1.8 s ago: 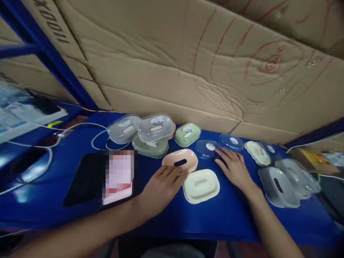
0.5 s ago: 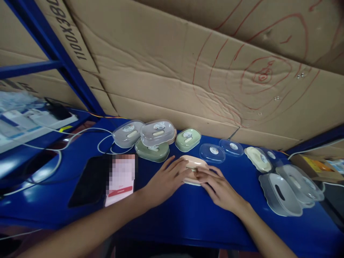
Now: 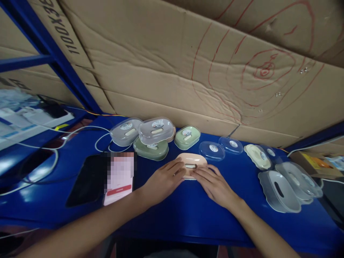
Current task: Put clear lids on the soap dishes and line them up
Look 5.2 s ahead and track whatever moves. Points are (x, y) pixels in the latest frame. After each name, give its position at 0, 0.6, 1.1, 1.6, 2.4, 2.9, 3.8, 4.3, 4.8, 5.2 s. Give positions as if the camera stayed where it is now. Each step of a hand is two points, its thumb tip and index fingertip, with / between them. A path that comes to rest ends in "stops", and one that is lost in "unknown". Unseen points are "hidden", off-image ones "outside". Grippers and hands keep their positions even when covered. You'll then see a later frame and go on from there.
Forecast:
peach soap dish: (191, 165) (191, 165) (190, 165) (190, 168) (190, 166) (192, 164) (202, 150) stops
cream soap dish base: (190, 177) (189, 170) (189, 165) (189, 168) hidden hidden hidden hidden hidden hidden
clear lid with sticker: (212, 150) (212, 150) (210, 150) (206, 150) (191, 163) (193, 161) (203, 147) stops
clear lid with sticker: (231, 145) (231, 145) (231, 145) (231, 145) (231, 145) (231, 145) (228, 148) (225, 166) stops
cream soap dish base: (257, 156) (257, 156) (257, 156) (257, 156) (257, 156) (257, 156) (257, 156) (256, 153) (249, 153) (241, 142)
clear lid with sticker: (260, 155) (260, 155) (260, 155) (260, 155) (260, 155) (260, 155) (260, 155) (240, 151) (224, 142) (224, 142)
left hand: (184, 176)/(189, 173) (183, 177)/(188, 171) (180, 176)/(183, 173) (182, 177)/(188, 165) (183, 175)/(190, 163) (181, 174)/(191, 162) (181, 181)/(189, 171) (183, 184)/(189, 175) (183, 184)/(189, 177) (186, 188)/(198, 176)
right hand: (201, 181)/(189, 174) (198, 180)/(190, 170) (213, 162)/(213, 149) (217, 160)/(214, 149) (200, 177)/(200, 161) (205, 173)/(202, 157) (226, 156)/(228, 148) (238, 151)/(244, 145) (239, 155)/(247, 148) (241, 153)/(243, 142)

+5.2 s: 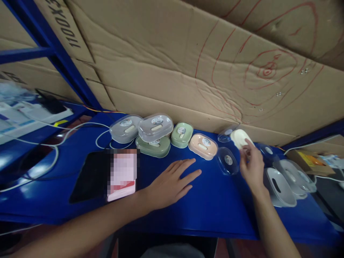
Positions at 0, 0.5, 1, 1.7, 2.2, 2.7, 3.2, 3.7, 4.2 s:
clear lid with sticker: (227, 161) (227, 161) (227, 161) (227, 161) (242, 168) (232, 170) (204, 177) (219, 170) (227, 172)
cream soap dish base: (242, 140) (201, 165) (199, 175) (196, 180) (197, 179) (201, 181) (203, 185) (204, 182) (203, 185)
clear lid with sticker: (227, 134) (227, 134) (225, 141) (227, 143) (219, 141) stops
left hand: (189, 183)/(200, 172) (189, 182)/(193, 179) (189, 187)/(186, 185) (188, 188)/(185, 187) (188, 189)/(186, 187) (189, 192)/(189, 189) (190, 191)/(194, 185) (189, 192)/(193, 188) (189, 196)/(188, 192)
right hand: (241, 151)/(244, 140) (210, 178)/(200, 168) (222, 161)/(224, 148) (241, 147)/(239, 144) (230, 158)/(237, 150) (227, 182)/(226, 159) (201, 192)/(199, 166) (215, 181)/(213, 161) (227, 155)/(228, 148)

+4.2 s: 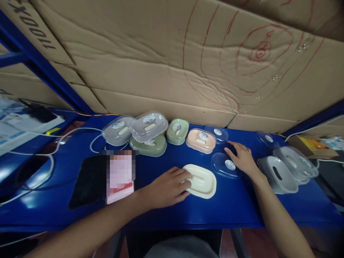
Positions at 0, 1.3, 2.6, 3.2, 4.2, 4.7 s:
cream soap dish base: (199, 181) (196, 175) (195, 174) stops
grey slotted soap dish: (277, 174) (272, 172) (247, 153) (244, 147) (250, 139) (242, 139)
left hand: (188, 192)/(187, 188) (187, 187)/(185, 185) (187, 185)/(185, 182) stops
right hand: (226, 148)/(227, 141) (261, 153)/(269, 146) (246, 156)/(250, 151) (239, 153)/(246, 147) (234, 147)/(245, 138) (229, 150)/(239, 144)

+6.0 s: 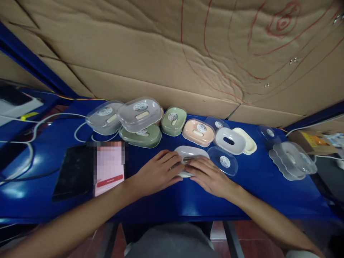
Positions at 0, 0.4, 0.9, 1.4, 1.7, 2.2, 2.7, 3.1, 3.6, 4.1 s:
clear lid with sticker: (223, 161) (218, 163) (216, 155) (190, 166) (189, 166) (190, 163) (190, 116) (193, 116) stops
cream soap dish base: (185, 174) (187, 161) (190, 163) hidden hidden hidden hidden hidden hidden hidden
grey slotted soap dish: (191, 158) (189, 161) (192, 163) (190, 167) (189, 167) (190, 165) (190, 119) (192, 118) stops
grey slotted soap dish: (230, 141) (230, 141) (230, 141) (230, 141) (230, 141) (230, 141) (230, 141) (227, 157) (205, 178) (181, 156)
cream soap dish base: (246, 140) (246, 140) (246, 140) (246, 140) (246, 140) (246, 140) (246, 140) (246, 140) (246, 140) (228, 152)
left hand: (181, 176)/(182, 168) (180, 175)/(180, 169) (180, 175)/(184, 169) (181, 180)/(188, 151) (180, 180)/(187, 150) (180, 178)/(188, 150) (180, 169)/(188, 155) (181, 177)/(188, 169) (189, 189)/(190, 185) (182, 163)/(182, 146)
right hand: (193, 178)/(185, 169) (211, 179)/(206, 154) (217, 165)/(214, 153) (199, 184)/(187, 175) (198, 182)/(187, 175) (195, 181)/(188, 166) (189, 130)/(190, 112) (222, 145)/(223, 147) (226, 147)/(222, 140) (227, 160)/(227, 148)

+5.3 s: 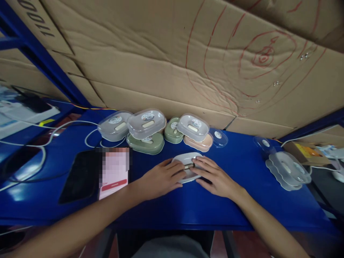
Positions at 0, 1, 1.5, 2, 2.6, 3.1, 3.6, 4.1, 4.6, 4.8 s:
clear lid with sticker: (218, 137) (226, 140) (192, 161) (190, 162) (233, 151) (227, 143) stops
grey slotted soap dish: (188, 167) (190, 167) (191, 164) (189, 165) (233, 153) (226, 145) stops
grey soap dish with clear lid: (291, 168) (291, 168) (291, 168) (291, 168) (291, 168) (270, 157) (248, 145) (246, 143) stops
grey slotted soap dish: (284, 178) (284, 178) (284, 178) (284, 178) (284, 178) (284, 178) (284, 178) (275, 174) (205, 168) (224, 170)
left hand: (181, 185)/(190, 176) (178, 178)/(184, 175) (179, 174)/(183, 153) (180, 175)/(184, 153) (180, 174)/(184, 161) (179, 175)/(183, 169) (179, 175)/(182, 169) (179, 176)/(183, 170) (184, 192)/(194, 182) (184, 190)/(184, 188)
right hand: (198, 180)/(190, 169) (226, 146)/(234, 138) (202, 173)/(202, 157) (196, 178)/(192, 160) (236, 163)/(235, 149) unknown

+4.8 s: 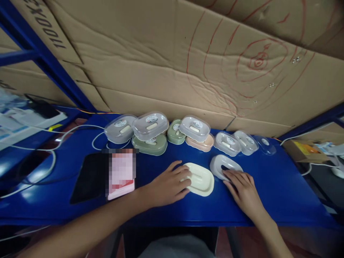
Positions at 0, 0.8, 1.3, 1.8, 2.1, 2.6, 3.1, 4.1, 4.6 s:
grey slotted soap dish: (226, 168) (226, 171) (220, 165) (192, 165) (191, 166) (190, 168) (191, 168) (193, 171) (188, 173)
cream soap dish base: (198, 179) (190, 167) (190, 167) (188, 178) (189, 175) (190, 171) (191, 167) (193, 170) hidden
clear lid with sticker: (266, 145) (270, 166) (250, 180) (250, 180) (250, 180) (250, 180) (250, 180) (201, 179) (190, 172)
left hand: (188, 189)/(188, 186) (185, 178)/(181, 177) (184, 178)/(181, 177) (184, 180)/(189, 168) (185, 182)/(192, 161) (186, 182)/(191, 166) (186, 180)/(194, 170) (185, 184)/(191, 162) (187, 185)/(191, 157)
right hand: (226, 184)/(221, 172) (268, 174)/(274, 165) (224, 184)/(221, 170) (197, 180)/(191, 171) (197, 181)/(186, 174) (199, 180)/(188, 172) (222, 189)/(221, 172) (199, 191)/(198, 168) (187, 185)/(186, 163)

